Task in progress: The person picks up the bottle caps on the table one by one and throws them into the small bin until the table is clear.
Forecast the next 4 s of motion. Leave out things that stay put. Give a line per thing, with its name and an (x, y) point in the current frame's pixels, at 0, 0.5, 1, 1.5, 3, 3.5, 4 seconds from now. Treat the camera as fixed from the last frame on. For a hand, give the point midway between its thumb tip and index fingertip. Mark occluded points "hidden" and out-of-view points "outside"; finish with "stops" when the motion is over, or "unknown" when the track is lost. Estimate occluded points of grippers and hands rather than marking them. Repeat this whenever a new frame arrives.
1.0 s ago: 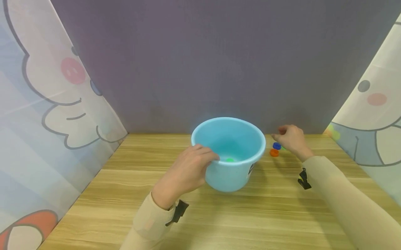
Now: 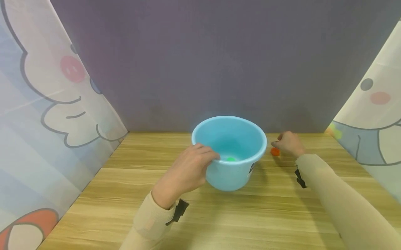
orange bottle cap: (275, 151) (275, 153) (274, 150) (277, 148) (273, 146) (271, 144) hidden
right hand: (279, 143) (279, 154) (279, 156) (281, 155) (274, 148) (271, 145) unknown

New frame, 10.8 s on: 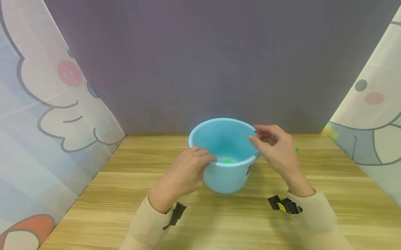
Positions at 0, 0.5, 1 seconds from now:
right hand: (254, 134) (262, 132) unknown

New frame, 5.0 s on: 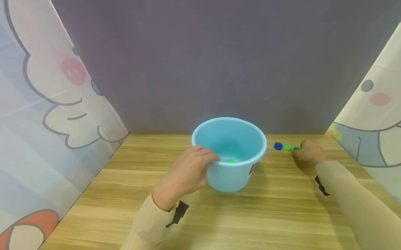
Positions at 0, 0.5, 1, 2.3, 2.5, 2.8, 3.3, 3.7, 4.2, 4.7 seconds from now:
dark green bottle cap: (296, 149) (295, 150) (292, 150) (285, 149) (284, 149) (281, 150) (273, 148) (269, 149) (268, 148) hidden
right hand: (301, 156) (300, 157) (298, 155) (288, 151) (287, 152) (283, 151) (275, 149) (271, 150) (266, 149) unknown

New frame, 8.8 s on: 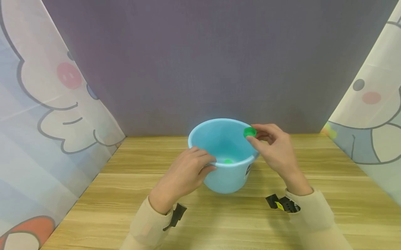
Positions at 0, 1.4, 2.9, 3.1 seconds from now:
right hand: (252, 134) (248, 135) (266, 125) unknown

